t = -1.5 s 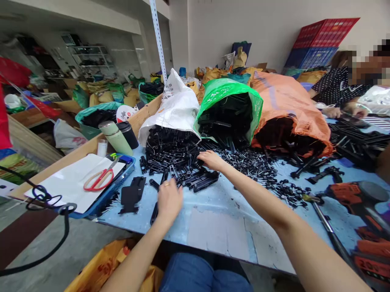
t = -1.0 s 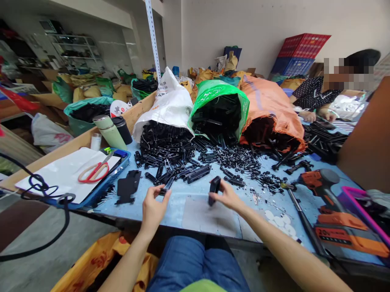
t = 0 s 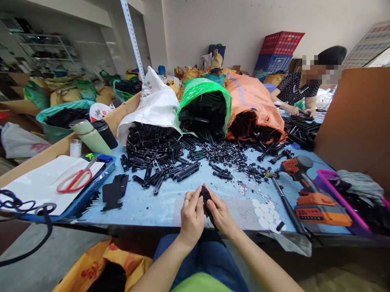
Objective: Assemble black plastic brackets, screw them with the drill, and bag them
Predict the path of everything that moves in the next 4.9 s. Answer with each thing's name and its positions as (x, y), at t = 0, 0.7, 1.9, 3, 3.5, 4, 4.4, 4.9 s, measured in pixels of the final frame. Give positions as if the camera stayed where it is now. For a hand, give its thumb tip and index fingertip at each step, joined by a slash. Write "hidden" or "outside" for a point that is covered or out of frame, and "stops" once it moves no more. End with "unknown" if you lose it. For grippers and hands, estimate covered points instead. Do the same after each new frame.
black plastic bracket base: (208, 204) (207, 201) (197, 203) (207, 197) (208, 198) (212, 200) (211, 214) (193, 192)
black slotted plastic link: (202, 197) (201, 216) hidden (201, 206) (200, 207) (207, 212) hidden hidden
black forked plastic arm: hidden (272, 148) (226, 207) (233, 205) (233, 205) (234, 206) (228, 222) (198, 190)
left hand: (199, 197)/(202, 186) (199, 200)/(208, 194) (220, 218)/(214, 203) (191, 185)/(191, 187) (192, 194)/(193, 196) (212, 211)/(215, 198) (214, 204)/(208, 208) (200, 204)/(196, 190)
right hand: (209, 200)/(204, 185) (266, 143)/(272, 144) (227, 212)/(230, 208) (232, 177)/(233, 176) (226, 195)/(224, 195) (224, 207)/(220, 199) (230, 213)/(235, 213) (186, 179)/(182, 173)

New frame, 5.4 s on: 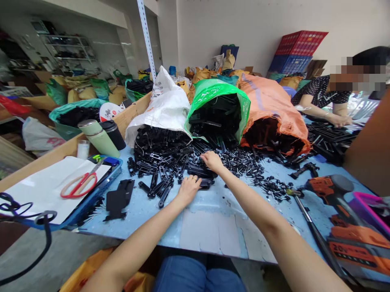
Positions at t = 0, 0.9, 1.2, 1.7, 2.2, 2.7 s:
black forked plastic arm: (204, 180) (194, 181) stops
black plastic bracket base: hidden (211, 185) (210, 210) (212, 215) (218, 219) (219, 210)
black slotted plastic link: hidden (166, 199) (183, 204) (188, 210) (200, 216) (207, 207)
left hand: (202, 188)/(204, 181) (172, 196)/(167, 194) (185, 205)/(184, 207) (191, 212)/(191, 203) (205, 215)/(206, 202) (208, 209)/(209, 196)
right hand: (201, 159)/(199, 158) (222, 201)/(217, 189) (213, 217)/(207, 201) (219, 223)/(213, 208) (218, 216)/(210, 200) (222, 216)/(218, 196)

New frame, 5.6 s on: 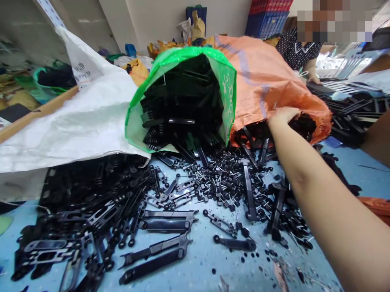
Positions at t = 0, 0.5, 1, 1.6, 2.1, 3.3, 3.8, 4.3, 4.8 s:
black forked plastic arm: hidden hidden (285, 191) outside outside hidden outside stops

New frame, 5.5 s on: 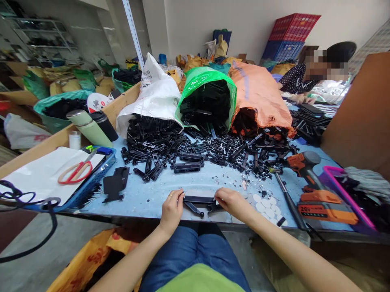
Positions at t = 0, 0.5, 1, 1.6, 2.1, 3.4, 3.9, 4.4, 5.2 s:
black plastic bracket base: (199, 200) (197, 199) (188, 200) (190, 206) (190, 201) (204, 203) (187, 173) stops
black slotted plastic link: (194, 209) (194, 209) (189, 207) (187, 220) (192, 211) hidden hidden hidden hidden
black forked plastic arm: (219, 207) (219, 207) (219, 207) (219, 207) (219, 207) (209, 198) (189, 168) (186, 170) (186, 170)
black plastic bracket base: hidden hidden hidden hidden hidden hidden hidden (212, 174) (211, 193)
black slotted plastic link: hidden hidden hidden hidden hidden hidden hidden (174, 154) (194, 188)
left hand: (182, 195)/(184, 191) (184, 199)/(188, 194) (184, 202)/(188, 198) (188, 213)/(188, 213) (193, 211)/(189, 216) (202, 216)/(202, 187) (183, 155)/(181, 150) (172, 157)/(172, 155) (197, 189)/(200, 180)
right hand: (216, 197)/(215, 201) (210, 205)/(204, 198) (192, 204)/(185, 196) (193, 206)/(181, 197) (195, 207)/(183, 198) (196, 177)/(192, 174) (212, 134)/(213, 129) (217, 169)/(213, 170) (206, 190)/(200, 177)

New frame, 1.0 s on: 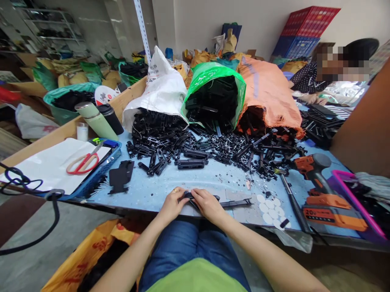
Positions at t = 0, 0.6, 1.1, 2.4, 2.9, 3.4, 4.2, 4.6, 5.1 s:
black plastic bracket base: (191, 195) (193, 202) (193, 197) (208, 200) (191, 169) stops
black slotted plastic link: (192, 203) (189, 215) (195, 206) hidden hidden hidden hidden hidden hidden
black forked plastic arm: (234, 204) (234, 204) (234, 204) (214, 196) (193, 165) (190, 166) stops
black plastic bracket base: hidden hidden hidden hidden hidden (216, 171) (215, 191) (209, 193) (206, 193)
black slotted plastic link: hidden hidden hidden hidden hidden (179, 148) (199, 184) (202, 183) (205, 205)
left hand: (188, 198)/(191, 194) (191, 208)/(191, 208) (196, 207)/(192, 212) (207, 213)/(208, 184) (188, 152)/(186, 146) (178, 152)/(178, 151) (202, 186)/(205, 177) (201, 184)/(202, 174) (209, 192)/(216, 189)
right hand: (195, 200)/(189, 192) (197, 202)/(185, 193) (198, 203)/(187, 194) (201, 174)/(197, 170) (218, 131)/(220, 126) (222, 167)/(218, 167) (212, 187)/(205, 174) (207, 188)/(204, 174) (248, 144)/(250, 143)

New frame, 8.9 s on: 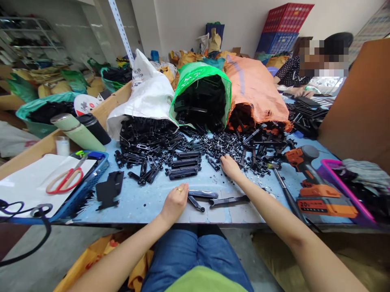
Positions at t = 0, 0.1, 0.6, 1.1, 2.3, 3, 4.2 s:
black plastic bracket base: (203, 195) (203, 195) (203, 195) (203, 195) (197, 197) (184, 183) (184, 183)
black forked plastic arm: (230, 200) (230, 200) (230, 200) (230, 200) (199, 191) (185, 178) (185, 178)
black plastic bracket base: hidden hidden hidden hidden hidden (198, 122) (199, 194)
left hand: (187, 193)/(191, 185) (187, 194)/(191, 186) (186, 192)/(191, 185) (186, 197)/(192, 190) (197, 211)/(197, 188) (177, 144)/(176, 144) (190, 194)/(191, 182)
right hand: (223, 163)/(222, 163) (225, 162)/(223, 162) (221, 177)/(220, 176) (220, 194)/(216, 192) (194, 168)/(193, 164) (202, 128)/(202, 126) (203, 195)/(199, 180)

